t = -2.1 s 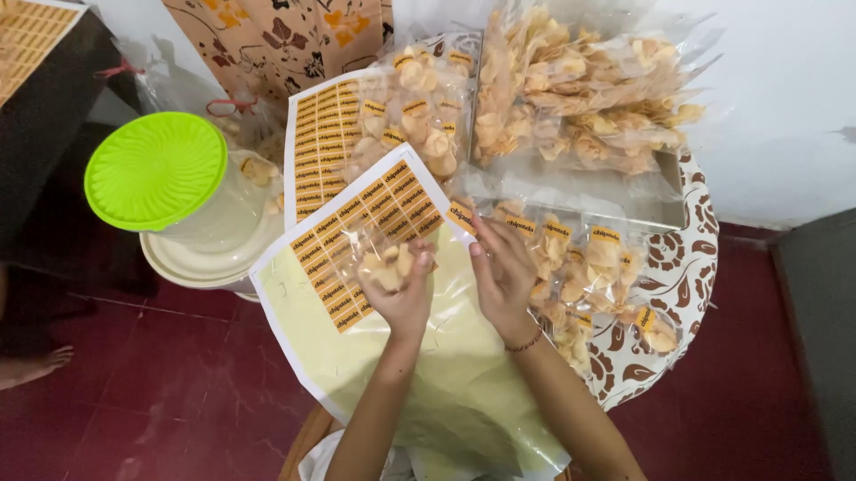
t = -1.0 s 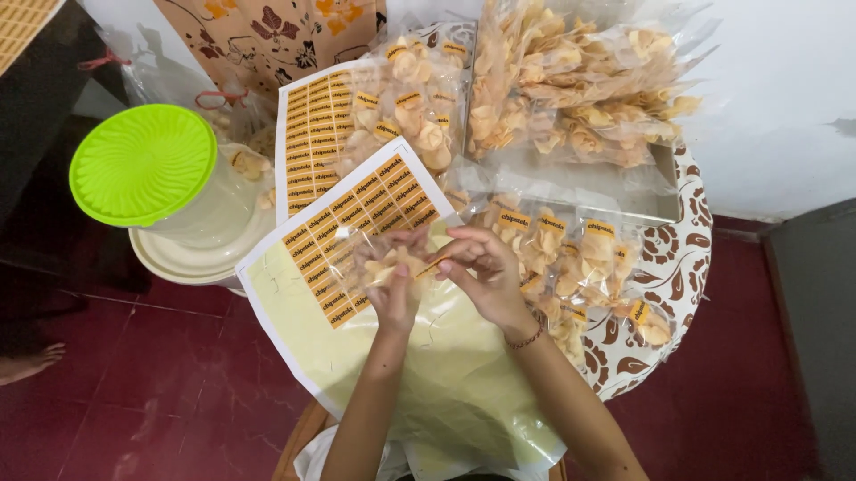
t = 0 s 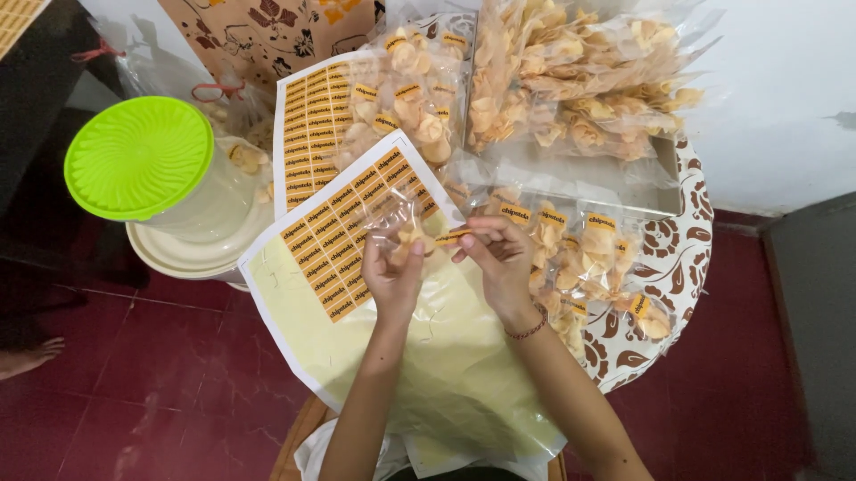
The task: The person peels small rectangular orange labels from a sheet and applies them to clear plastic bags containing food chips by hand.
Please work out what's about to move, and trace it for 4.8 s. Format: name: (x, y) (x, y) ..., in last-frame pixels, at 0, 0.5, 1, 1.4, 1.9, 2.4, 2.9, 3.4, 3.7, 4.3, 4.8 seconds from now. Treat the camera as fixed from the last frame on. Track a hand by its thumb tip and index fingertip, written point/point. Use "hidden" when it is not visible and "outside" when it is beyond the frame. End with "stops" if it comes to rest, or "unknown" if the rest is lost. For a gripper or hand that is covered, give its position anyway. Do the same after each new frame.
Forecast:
clear bag of chips: (405, 235) (408, 233) (413, 237) (416, 239) (419, 242) (419, 244) (421, 243) (421, 243) (425, 241) (431, 242) (424, 242)
small orange label: (452, 238) (433, 245) (428, 248) (420, 250) (426, 246) (422, 253) (425, 254) (424, 254) (426, 251) (434, 254) (427, 252)
left hand: (421, 244)/(407, 228) (418, 246)/(410, 230) (401, 234)/(418, 227) (396, 247)/(414, 226) (396, 249)/(422, 229) (396, 252)/(424, 248) (398, 255)/(414, 229) (396, 253)/(406, 224) (410, 253)/(401, 223) (408, 248)/(404, 213) (404, 252)/(402, 220)
right hand: (463, 237)/(468, 219) (446, 240)/(452, 221) (439, 243)/(450, 218) (431, 247)/(444, 216) (436, 241)/(453, 204) (434, 249)/(451, 212) (436, 249)/(453, 212) (435, 249)/(453, 210) (433, 249)/(453, 210) (456, 247)/(462, 218) (438, 252)/(467, 214)

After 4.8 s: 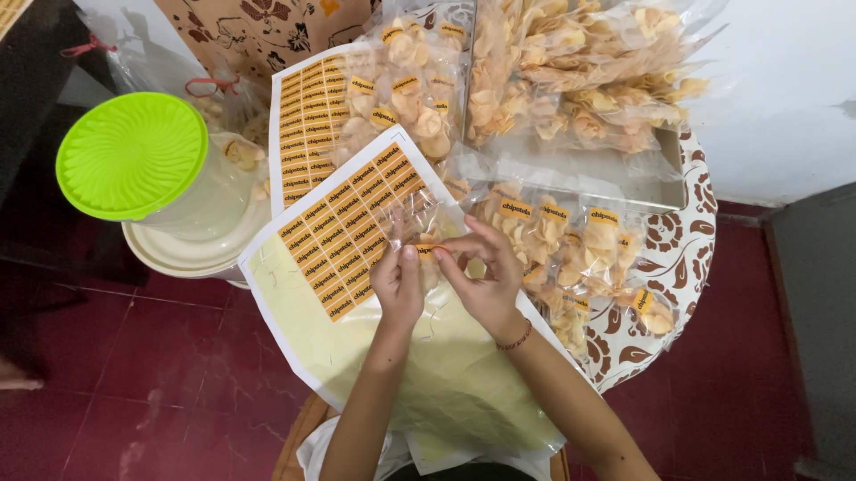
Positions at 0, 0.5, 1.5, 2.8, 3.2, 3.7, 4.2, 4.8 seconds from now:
clear bag of chips: (424, 240) (421, 242) (422, 245) (424, 235) (473, 219) (512, 211) (487, 202) (475, 203)
small orange label: (427, 251) (426, 249) (426, 253) (429, 246) (476, 213) (525, 194) (491, 195) (476, 197)
left hand: (403, 250)/(401, 219) (401, 251)/(415, 227) (401, 248)/(421, 231) (423, 249)/(439, 264) (443, 256)/(442, 215) (476, 257)/(481, 233) (475, 256)/(475, 219) (473, 256)/(474, 217)
right hand: (438, 251)/(468, 212) (453, 237)/(473, 198) (439, 239)/(439, 230) (448, 240)/(448, 200) (494, 215)/(507, 181) (537, 204)/(545, 177) (493, 209)/(501, 170) (476, 218)/(486, 180)

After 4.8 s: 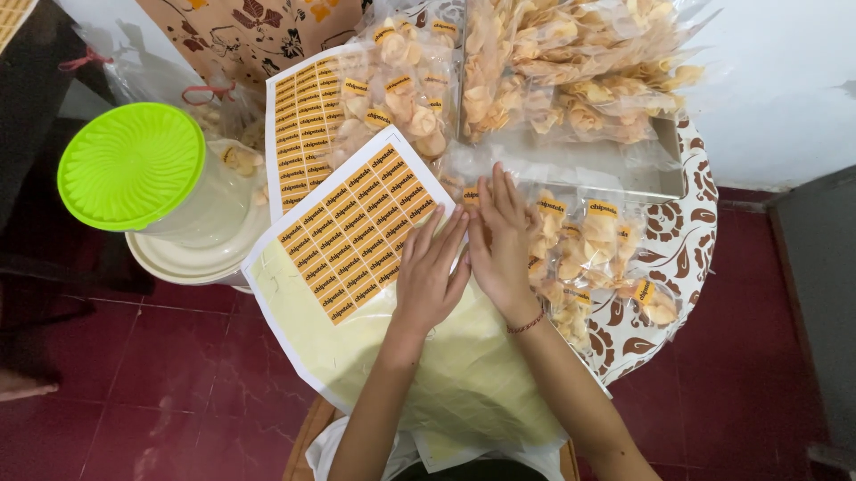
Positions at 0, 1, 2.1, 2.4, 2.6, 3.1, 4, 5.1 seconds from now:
clear bag of chips: hidden hidden (510, 103) (510, 103) (510, 106) (514, 109) (451, 184) (399, 236)
left hand: (471, 254)/(470, 215) (475, 251)/(473, 218) (477, 258)/(477, 221) (477, 258)/(477, 221) (477, 258)/(477, 222) (478, 256)/(476, 222) (409, 255)/(402, 222) (411, 237)/(359, 218)
right hand: (473, 216)/(481, 177) (502, 198)/(504, 166) (486, 156)/(507, 120) (504, 150)/(513, 120) (516, 147)/(523, 117) (537, 147)/(550, 118) (484, 168)/(486, 157) (418, 215)/(407, 204)

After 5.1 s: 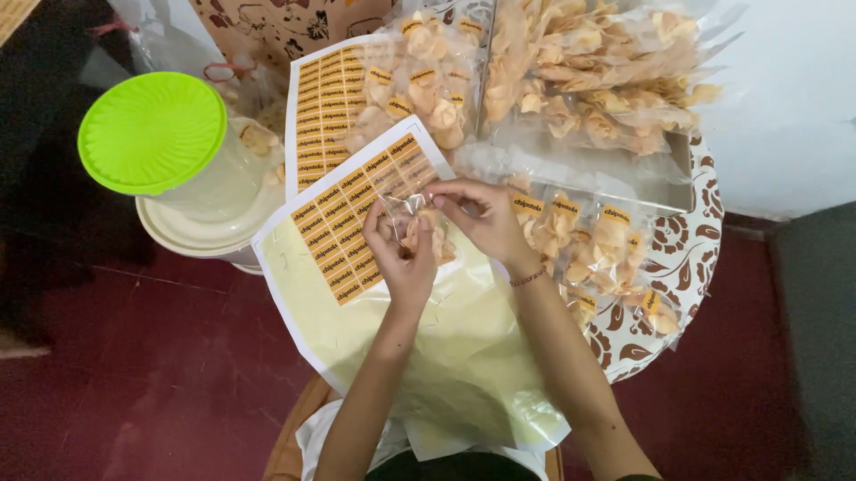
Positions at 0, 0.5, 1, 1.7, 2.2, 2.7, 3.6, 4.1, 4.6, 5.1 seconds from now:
left hand: (426, 224)/(377, 201) (401, 221)/(355, 202) (395, 223)/(398, 202) (429, 218)/(425, 207) (439, 217)/(432, 206) (440, 219)/(433, 210) (434, 216)/(429, 210) stops
right hand: (436, 202)/(427, 190) (461, 180)/(447, 158) (452, 189)/(451, 155) (440, 204)/(448, 145) (441, 202)/(449, 144) (441, 211)/(446, 146) (441, 210)/(444, 148) (444, 207)/(444, 151) (455, 192)/(446, 166) (446, 202)/(425, 204)

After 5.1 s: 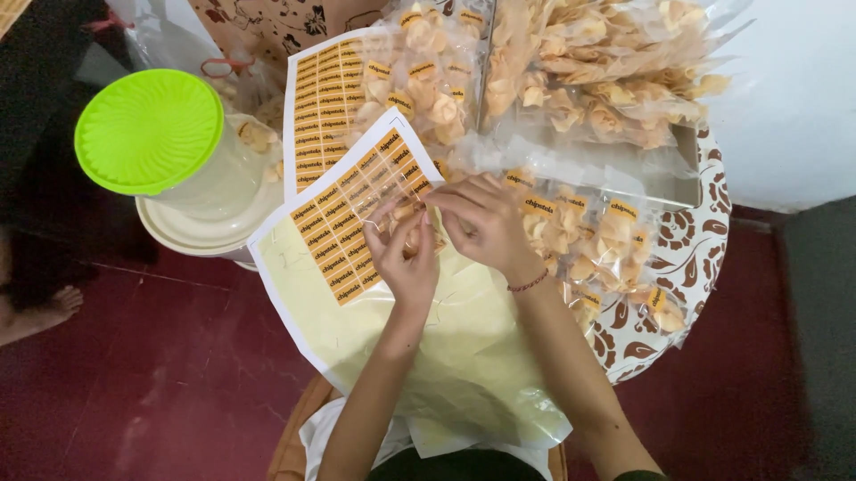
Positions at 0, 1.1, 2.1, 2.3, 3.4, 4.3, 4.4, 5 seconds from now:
small orange label: (423, 192) (423, 192) (429, 196) (429, 196) (448, 173) (447, 182) (448, 181) (456, 182)
left hand: (426, 215)/(426, 212) (424, 218)/(425, 215) (422, 220)/(424, 219) (422, 222)/(426, 219) (407, 230)/(407, 215) (407, 225)/(392, 203) stops
right hand: (444, 200)/(423, 202) (446, 199)/(424, 195) (423, 221)/(419, 218) (421, 220)/(418, 217) (454, 184)/(457, 181) (454, 183)/(456, 181) (455, 183)/(457, 181) (462, 178)/(462, 178)

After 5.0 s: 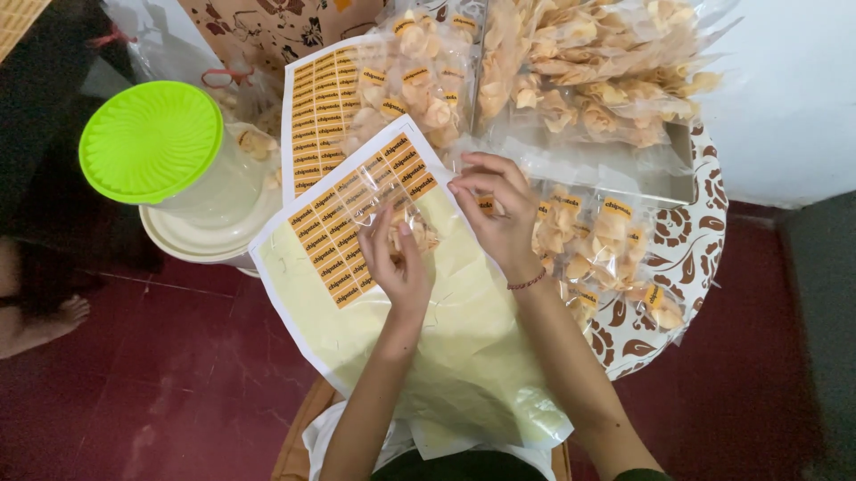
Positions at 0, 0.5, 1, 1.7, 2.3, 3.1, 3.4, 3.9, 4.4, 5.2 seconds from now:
clear bag of chips: (400, 222) (400, 220) (391, 219) (387, 218) (386, 214) (377, 215) (380, 209) (385, 212) (398, 206) (405, 212)
small orange label: (448, 183) (441, 180) (439, 183) (439, 184) (437, 185) (436, 185) (436, 185) (440, 186) (425, 221) (427, 215)
left hand: (402, 226)/(386, 204) (399, 227)/(369, 202) (430, 232)/(326, 234) (433, 227)/(370, 210) (416, 225)/(386, 208) (408, 230)/(382, 208) (411, 230)/(386, 210) (409, 232)/(387, 210) (408, 232)/(411, 217) (409, 228)/(404, 206)
right hand: (455, 179)/(454, 178) (452, 183)/(451, 182) (451, 186)/(447, 183) (452, 186)/(449, 185) (449, 186)/(446, 186) (451, 187)/(446, 186) (450, 186)/(446, 185) (456, 185)/(457, 181) (439, 215)/(438, 189) (427, 219)/(426, 208)

